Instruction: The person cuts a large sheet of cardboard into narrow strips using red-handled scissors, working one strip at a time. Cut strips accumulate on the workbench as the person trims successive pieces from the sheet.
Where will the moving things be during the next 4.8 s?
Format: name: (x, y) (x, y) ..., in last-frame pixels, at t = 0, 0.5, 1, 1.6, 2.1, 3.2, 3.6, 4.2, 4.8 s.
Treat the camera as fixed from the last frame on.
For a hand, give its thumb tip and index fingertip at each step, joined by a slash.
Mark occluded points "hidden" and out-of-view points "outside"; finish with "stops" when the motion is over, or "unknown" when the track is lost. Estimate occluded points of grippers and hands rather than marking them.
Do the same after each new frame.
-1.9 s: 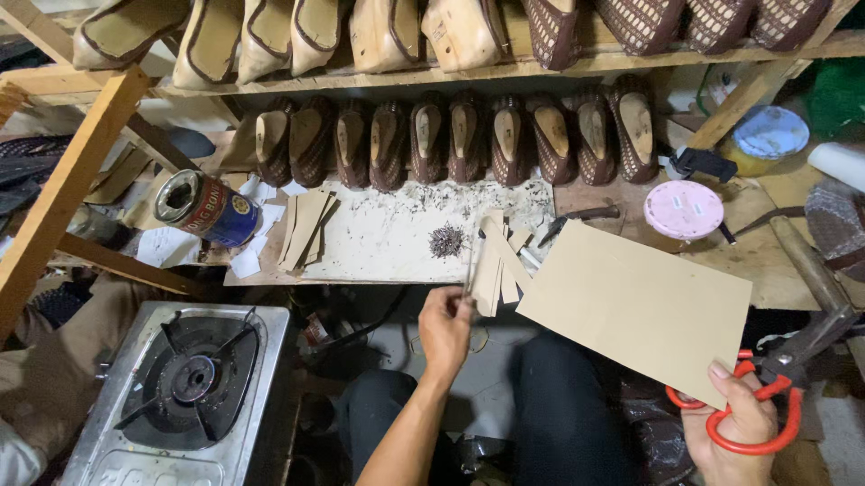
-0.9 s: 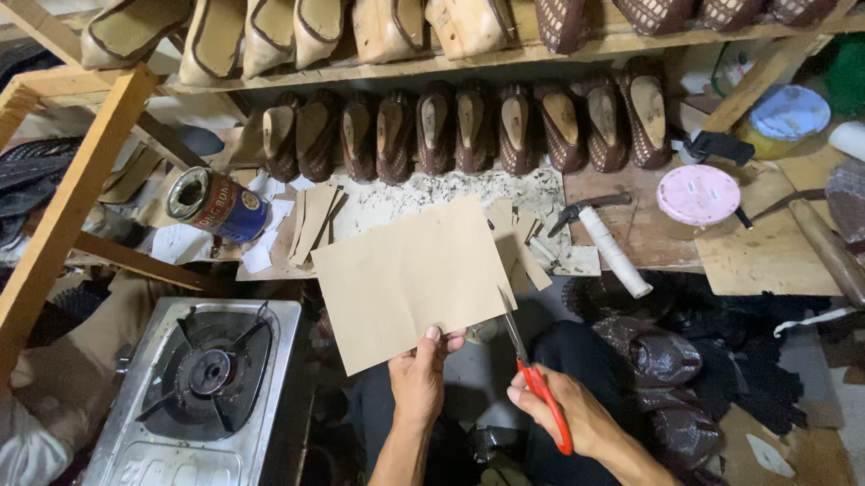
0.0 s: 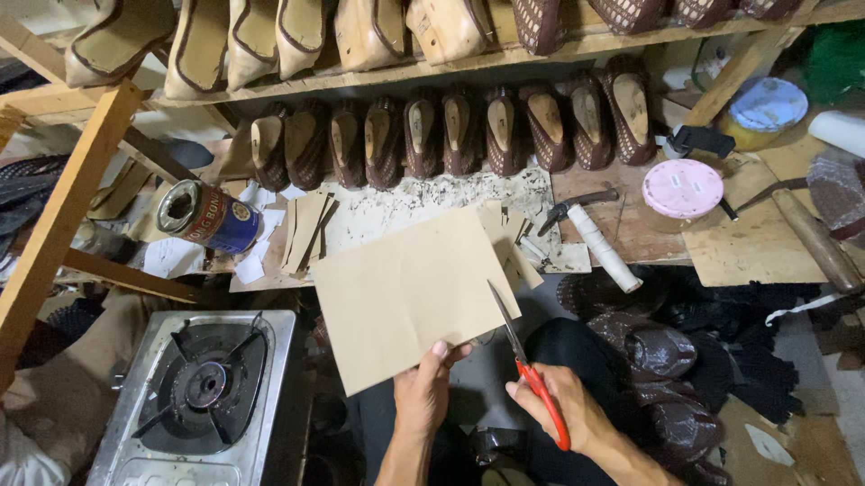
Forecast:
large cardboard sheet: (412, 297) (418, 312) (408, 317) (437, 314) (454, 315) (377, 328) (372, 352) (376, 317) (371, 364)
red-handled scissors: (523, 363) (521, 348) (514, 352) (524, 314) (552, 288) (531, 286) (547, 267) (528, 290) (486, 251)
narrow cardboard strip: hidden hidden hidden (509, 262) (525, 272) (493, 259) (499, 249) (499, 249) hidden
left hand: (435, 344)/(433, 318) (450, 341)/(449, 328) (439, 345)/(438, 329) (467, 344)/(463, 321) (482, 357)/(480, 327) (363, 369)/(348, 345) (357, 392)/(342, 377) (362, 360)/(351, 341) (359, 401)/(341, 376)
right hand: (510, 388)/(532, 399) (504, 368)/(511, 367) (502, 378)/(522, 392) (504, 325)/(511, 342) (530, 310)/(531, 313) (525, 298)/(546, 296) (518, 282)/(526, 273) (518, 310)/(534, 306) (497, 273)/(512, 258)

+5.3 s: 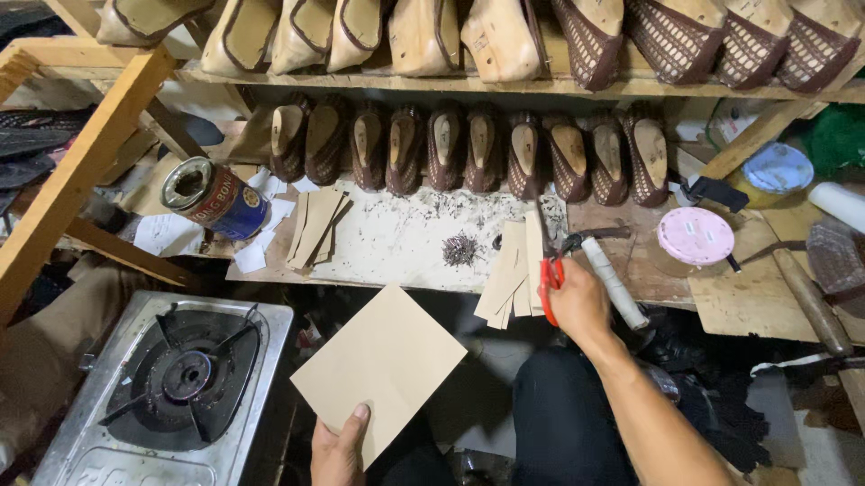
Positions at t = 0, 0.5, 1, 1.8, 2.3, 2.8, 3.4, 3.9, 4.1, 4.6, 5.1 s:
large cardboard sheet: (378, 370) (383, 326) (449, 297) (465, 319) (463, 317) (458, 322) (461, 338) (457, 344) (469, 350) (469, 297) (443, 283)
red-handled scissors: (547, 263) (558, 343) (562, 399) (564, 399) (563, 396) (558, 402) (548, 386) (556, 387) (558, 370) (546, 303) (550, 362)
left hand: (363, 408)/(345, 384) (363, 364)/(351, 344) (424, 332)/(414, 315) (437, 348)/(430, 335) (435, 349)/(427, 337) (429, 353)/(422, 341) (431, 367)/(428, 356) (428, 370)/(428, 359) (439, 374)/(438, 356) (446, 322)/(442, 303) (424, 309)/(416, 295)
right hand: (539, 278)/(550, 273) (536, 367)/(544, 369) (556, 429)/(560, 424) (558, 428)/(558, 414) (556, 427)/(555, 414) (548, 429)/(563, 433) (536, 412)/(554, 421) (553, 414)/(569, 434) (546, 397)/(555, 406) (530, 325)/(535, 330) (540, 386)/(541, 391)

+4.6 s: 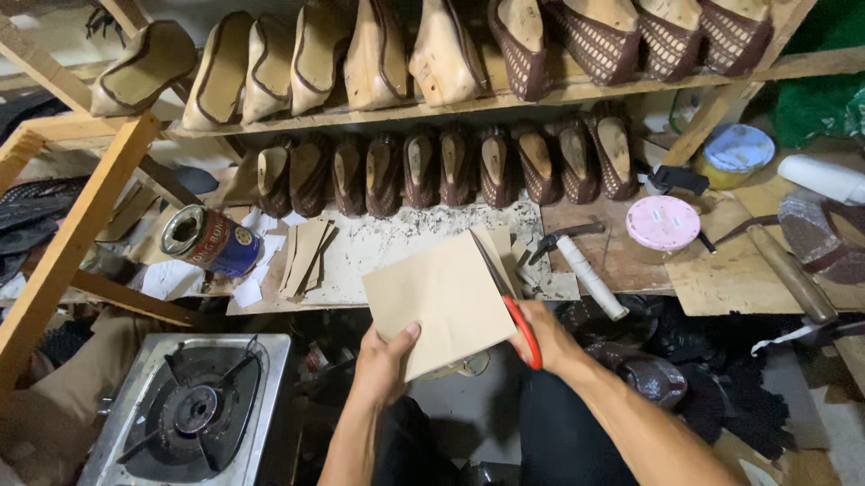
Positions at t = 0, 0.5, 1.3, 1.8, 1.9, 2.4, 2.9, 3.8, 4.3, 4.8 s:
large cardboard sheet: (437, 304) (413, 293) (433, 295) (430, 301) (429, 301) (433, 317) (440, 326) (418, 289) (432, 285) (435, 289)
red-handled scissors: (510, 301) (520, 357) (519, 362) (515, 366) (513, 362) (509, 355) (516, 347) (513, 335) (511, 357) (513, 361)
left hand: (415, 329)/(413, 312) (395, 319)/(390, 307) (414, 321)/(412, 309) (409, 327)/(407, 315) (413, 330)/(412, 317) (415, 338)/(414, 321) (426, 347)/(426, 329) (411, 308)/(405, 293) (426, 310)/(419, 294) (430, 312)/(423, 297)
right hand: (495, 323)/(503, 328) (510, 381)/(514, 386) (508, 386)/(515, 381) (505, 388)/(527, 399) (503, 386)/(519, 396) (493, 376)/(512, 386) (505, 370)/(520, 383) (502, 354)/(510, 364) (500, 382)/(506, 383) (503, 385)/(508, 384)

